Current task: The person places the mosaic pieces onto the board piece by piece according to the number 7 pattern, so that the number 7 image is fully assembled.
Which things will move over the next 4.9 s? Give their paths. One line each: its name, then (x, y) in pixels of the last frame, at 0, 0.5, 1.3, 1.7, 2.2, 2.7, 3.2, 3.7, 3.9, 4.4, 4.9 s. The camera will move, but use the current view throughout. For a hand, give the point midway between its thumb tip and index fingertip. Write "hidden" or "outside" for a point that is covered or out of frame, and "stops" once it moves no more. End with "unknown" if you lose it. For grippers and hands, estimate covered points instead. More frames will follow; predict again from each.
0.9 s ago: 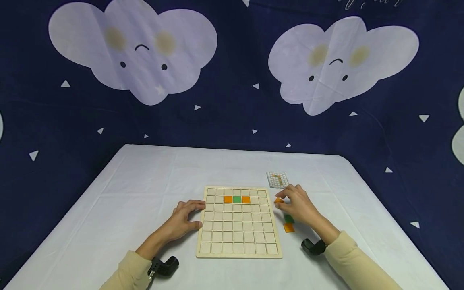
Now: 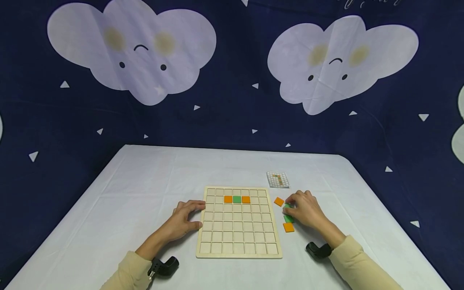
green square mosaic tile: (287, 208) (287, 208) (290, 208) (290, 208) (289, 206) (283, 205) (275, 205) (267, 204) (263, 203) (255, 202) (250, 202)
right hand: (286, 207) (290, 208) (293, 209) (293, 209) (292, 207) (286, 206) (278, 207) (270, 206) (267, 205) (259, 203) (253, 203)

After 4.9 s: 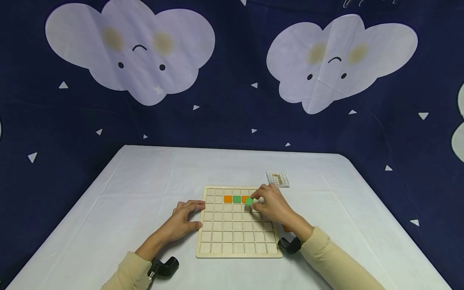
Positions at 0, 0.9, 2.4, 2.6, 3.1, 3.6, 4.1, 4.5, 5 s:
right hand: (252, 203) (249, 206) (248, 208) (250, 205) (259, 201) (266, 199) (273, 198) (278, 199) (280, 200)

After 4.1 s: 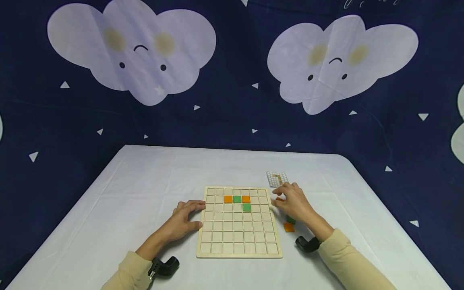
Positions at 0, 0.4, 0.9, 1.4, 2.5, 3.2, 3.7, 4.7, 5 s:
orange square mosaic tile: (279, 200) (279, 200) (279, 200) (279, 202) (280, 201) (277, 200) (273, 201) (262, 209) (259, 210)
right hand: (273, 198) (278, 199) (281, 201) (282, 203) (283, 203) (280, 201) (276, 202) (265, 210) (262, 212)

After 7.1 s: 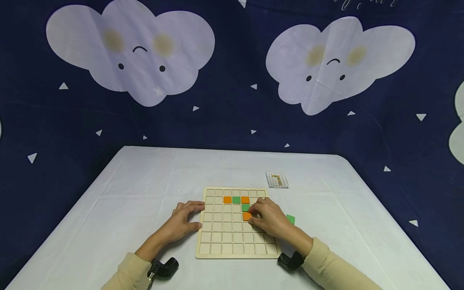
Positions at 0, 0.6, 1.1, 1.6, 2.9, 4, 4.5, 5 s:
right hand: (250, 217) (249, 217) (250, 216) (253, 214) (269, 209) (290, 215) (294, 219) (295, 221)

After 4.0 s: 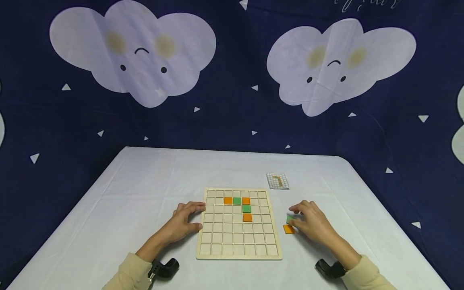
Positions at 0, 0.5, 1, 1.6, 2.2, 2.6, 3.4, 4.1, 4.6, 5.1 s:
green square mosaic tile: (290, 219) (290, 219) (290, 219) (291, 220) (290, 218) (286, 216) (273, 217) (262, 221) (256, 225) (251, 226)
right hand: (291, 216) (295, 220) (296, 222) (295, 222) (294, 220) (289, 218) (277, 219) (266, 223) (259, 227) (255, 226)

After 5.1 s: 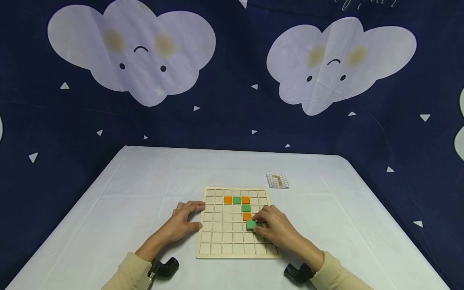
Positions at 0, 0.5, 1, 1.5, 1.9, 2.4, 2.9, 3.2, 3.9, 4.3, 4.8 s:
right hand: (255, 225) (253, 226) (251, 227) (251, 226) (252, 225) (258, 220) (267, 217) (273, 217) (281, 220) (284, 223) (287, 228)

